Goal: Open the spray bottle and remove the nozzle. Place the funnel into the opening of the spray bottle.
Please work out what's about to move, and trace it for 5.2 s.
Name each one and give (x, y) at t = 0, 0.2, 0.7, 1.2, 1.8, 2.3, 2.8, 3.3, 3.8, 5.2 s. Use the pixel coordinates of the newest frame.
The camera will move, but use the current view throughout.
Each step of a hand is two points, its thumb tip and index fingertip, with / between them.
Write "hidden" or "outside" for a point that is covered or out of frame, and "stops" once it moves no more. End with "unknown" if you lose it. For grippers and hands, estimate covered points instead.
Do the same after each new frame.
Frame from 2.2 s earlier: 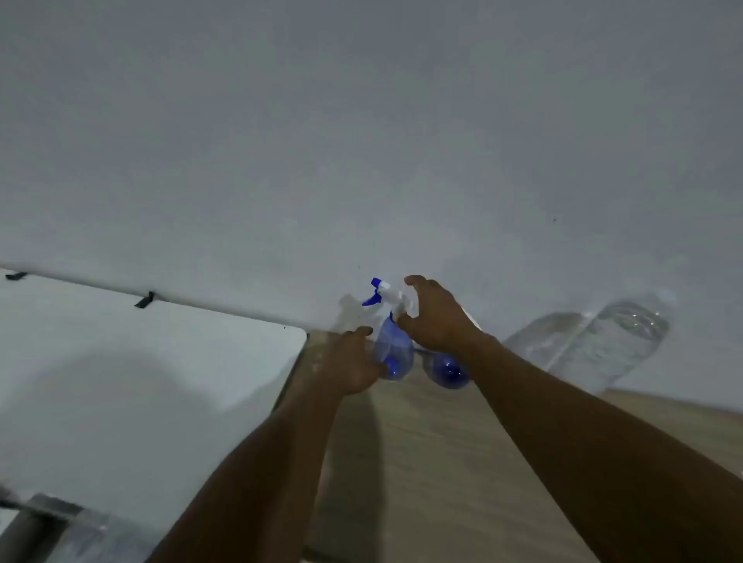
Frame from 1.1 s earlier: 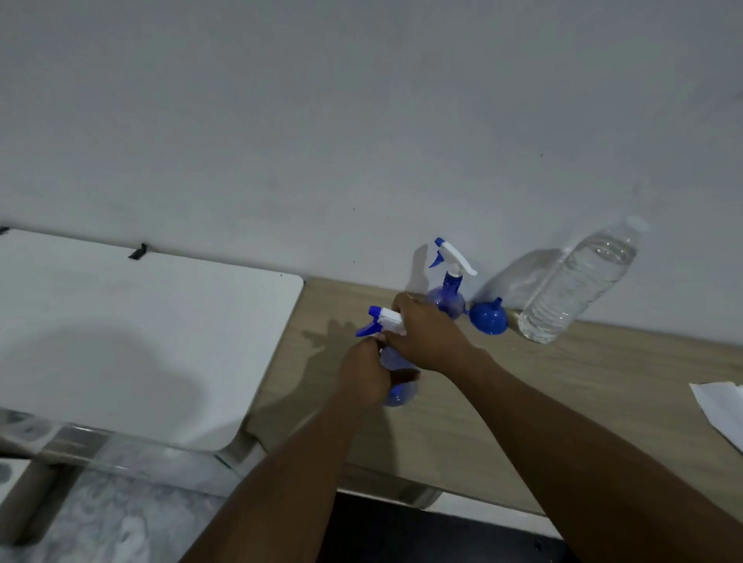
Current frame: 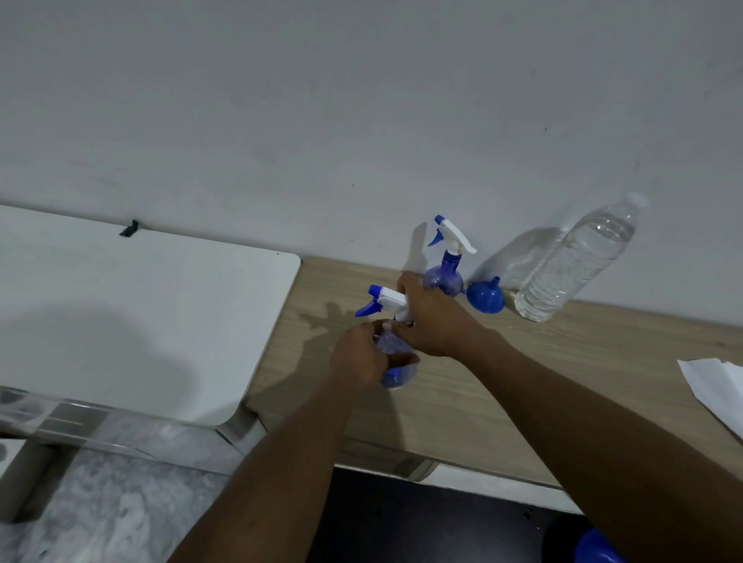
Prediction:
tapered blue spray bottle: (397, 360) (398, 358) (396, 357) (397, 354) (397, 354) (398, 353) (397, 352) (398, 351) (399, 347) (411, 338)
white and blue spray nozzle with tube: (390, 302) (392, 300) (391, 299) (393, 296) (403, 256) (463, 269) (435, 388) (432, 390) (443, 383) (443, 383)
blue funnel: (485, 296) (485, 296) (485, 296) (485, 296) (485, 296) (485, 296) (485, 296) (485, 296) (485, 296) (460, 323)
left hand: (416, 355)/(395, 341) (412, 353)/(395, 340) (417, 355)/(392, 336) (419, 357)/(393, 327) (413, 360)/(396, 332) (418, 361)/(399, 336) (417, 358)/(393, 331) (418, 358)/(393, 328) (415, 356)/(395, 330) (430, 348)/(413, 319)
right hand: (387, 329)/(397, 297) (394, 332)/(394, 294) (393, 333)/(396, 299) (421, 273)/(422, 278) (408, 277)/(405, 236) (474, 281)/(468, 270) (439, 401)/(439, 375) (437, 394)/(436, 374) (417, 308)/(416, 308) (453, 321)/(466, 305)

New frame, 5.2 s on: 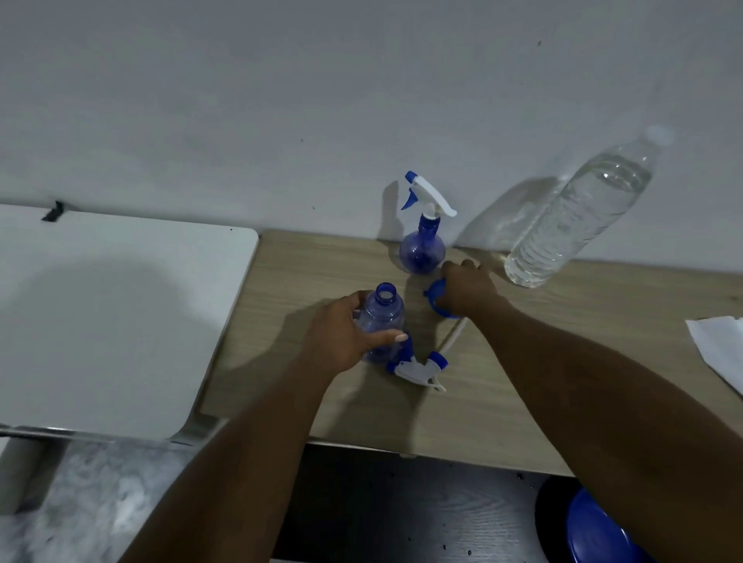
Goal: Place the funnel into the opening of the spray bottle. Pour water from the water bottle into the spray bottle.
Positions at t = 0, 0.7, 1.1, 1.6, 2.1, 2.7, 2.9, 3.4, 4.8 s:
tapered blue spray bottle: (382, 324) (377, 341) (377, 344) stops
blue funnel: (442, 297) (411, 271) (382, 285) (379, 301) (386, 301) stops
clear plastic water bottle: (582, 211) (582, 211) (582, 211) (582, 211) (582, 211) (572, 222) (577, 223) (578, 313) (557, 327)
white bottle cap: (658, 135) (658, 135) (658, 135) (658, 135) (658, 135) (655, 142) (654, 145) (693, 225) (726, 245)
left hand: (402, 336)/(384, 301) (399, 351)/(378, 315) (399, 352)/(374, 315) (390, 357)/(374, 328) (385, 373)/(352, 381) (598, 311)/(564, 269) (623, 289)/(576, 232) (670, 336)/(578, 267) (644, 381)/(582, 302)
right hand: (434, 295)/(449, 274) (408, 247)/(430, 239) (384, 303)/(419, 285) (380, 340)/(398, 283) (492, 271)/(502, 280) (626, 163)/(650, 125) (629, 155)/(642, 141) (652, 227)/(671, 218) (694, 258)/(695, 228)

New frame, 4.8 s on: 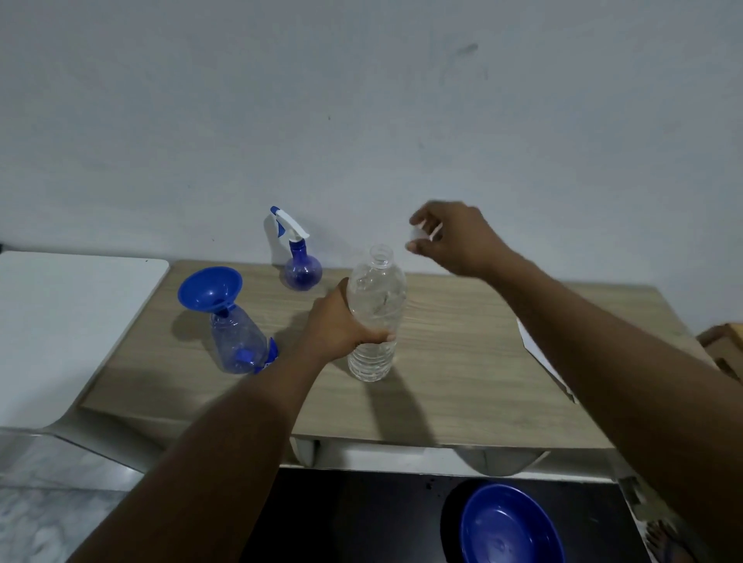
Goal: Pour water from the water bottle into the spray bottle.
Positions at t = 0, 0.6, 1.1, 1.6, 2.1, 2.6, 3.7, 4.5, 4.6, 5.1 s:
clear plastic water bottle: (375, 316) (375, 314) (366, 316) (342, 320) (321, 302) (307, 324) (326, 325) (328, 319) stops
white bottle cap: (419, 236) (411, 381) stops
left hand: (398, 339)/(373, 290) (398, 342)/(369, 286) (384, 307)/(368, 282) (304, 253)/(304, 231) (147, 248)/(155, 241) (228, 349)/(225, 317) (230, 345)/(231, 316) stops
right hand: (408, 247)/(414, 228) (406, 388)/(412, 362) (342, 339)/(359, 295) (317, 313)/(346, 278) (296, 299)/(323, 256) (279, 323)/(290, 268) (297, 330)/(292, 273) (298, 324)/(291, 268) stops

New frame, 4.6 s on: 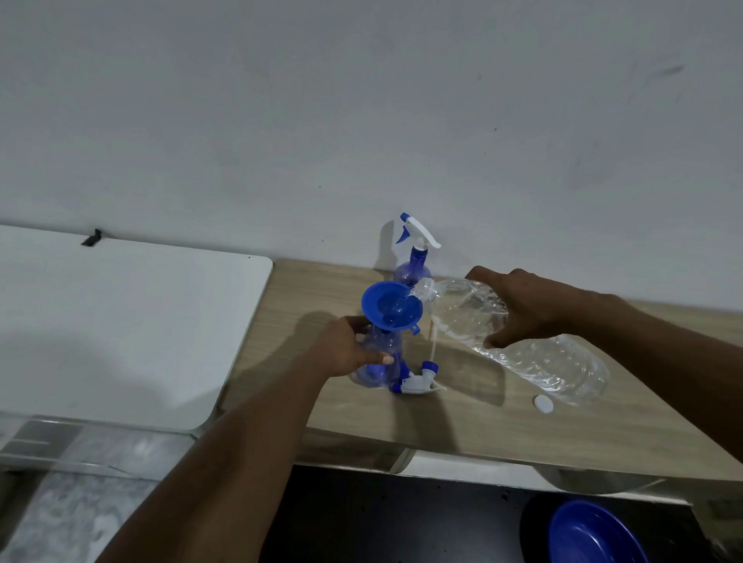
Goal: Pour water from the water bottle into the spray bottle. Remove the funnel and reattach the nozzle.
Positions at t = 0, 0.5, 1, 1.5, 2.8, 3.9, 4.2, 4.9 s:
tapered blue spray bottle: (378, 358) (379, 357) (379, 357) (382, 357) (386, 359) (360, 353) stops
white and blue spray nozzle with tube: (417, 383) (417, 383) (417, 383) (417, 383) (417, 383) (417, 383) (417, 383) (416, 348)
blue funnel: (391, 306) (391, 306) (391, 306) (391, 306) (391, 306) (404, 299) (391, 318) (387, 331)
clear plastic water bottle: (515, 341) (518, 339) (498, 342) (503, 319) (507, 311) stops
left hand: (392, 360)/(379, 328) (393, 360)/(379, 329) (392, 360)/(382, 331) (386, 356)/(384, 337) (397, 358)/(388, 330) (373, 360)/(364, 322) stops
right hand: (482, 343)/(465, 284) (483, 340)/(464, 284) (476, 347)/(472, 286) (481, 317)/(523, 276) (450, 360)/(484, 335) (390, 307)/(419, 299) (382, 334)/(403, 319) (414, 356)/(414, 339)

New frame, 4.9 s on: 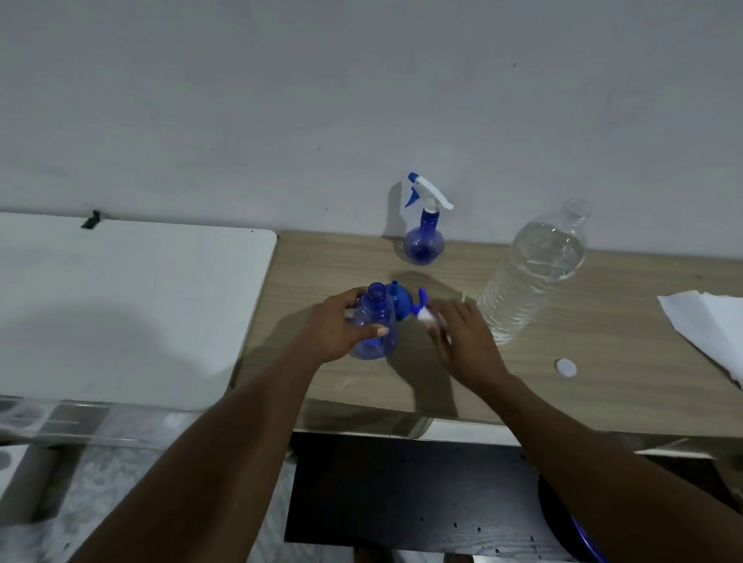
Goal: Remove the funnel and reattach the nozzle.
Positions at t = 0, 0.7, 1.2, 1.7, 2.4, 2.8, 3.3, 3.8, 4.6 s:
tapered blue spray bottle: (373, 325) (379, 328) (379, 327) (380, 327) (380, 329) (379, 331) (380, 333) (381, 334) (386, 337)
white and blue spray nozzle with tube: (431, 317) (386, 165) (394, 157) (378, 148) (369, 271) (363, 274) (372, 268) (369, 269) (378, 272)
left hand: (387, 332)/(377, 293) (390, 333)/(377, 295) (391, 335)/(379, 298) (394, 335)/(380, 296) (393, 333)/(378, 299) (390, 334)/(377, 303) (392, 332)/(383, 306) (392, 334)/(381, 301) (400, 339)/(389, 305)
right hand: (429, 326)/(428, 307) (397, 150)/(395, 161) (409, 137)/(402, 152) (389, 128)/(388, 142) (372, 270)/(370, 267) (375, 299)/(362, 270) (371, 295)/(382, 266) (370, 303)/(378, 272) (367, 307)/(386, 272)

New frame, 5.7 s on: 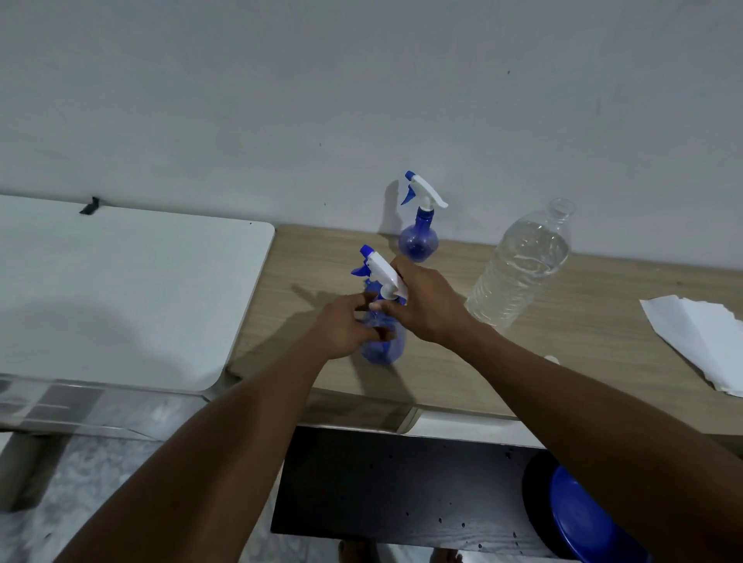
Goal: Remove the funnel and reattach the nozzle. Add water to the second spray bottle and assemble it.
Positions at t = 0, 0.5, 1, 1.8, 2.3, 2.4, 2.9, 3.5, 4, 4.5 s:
tapered blue spray bottle: (383, 335) (476, 424) (515, 463) (412, 311) (354, 216) (355, 217) (355, 215) stops
white and blue spray nozzle with tube: (382, 270) (455, 316) (452, 357) (385, 224) (356, 166) (355, 172) (359, 165) stops
round blue spray bottle: (419, 232) (419, 232) (419, 232) (419, 232) (419, 232) (419, 232) (419, 232) (419, 235) (400, 227) (360, 298)
left hand: (394, 340)/(387, 305) (416, 386)/(403, 361) (335, 379)/(327, 358) (309, 300)/(308, 284) (316, 247)/(314, 232) (321, 249)/(317, 233) (343, 272)/(338, 247) (372, 282)/(368, 255) (395, 273)/(385, 241) (362, 314)/(360, 298)
right hand: (374, 302)/(387, 279) (433, 313)/(425, 318) (429, 357)/(443, 380) (379, 229)/(395, 238) (358, 173)/(365, 174) (362, 180)/(366, 181) (372, 180)/(375, 159) (419, 204)/(428, 193) (413, 182)/(411, 170) (368, 252)/(367, 249)

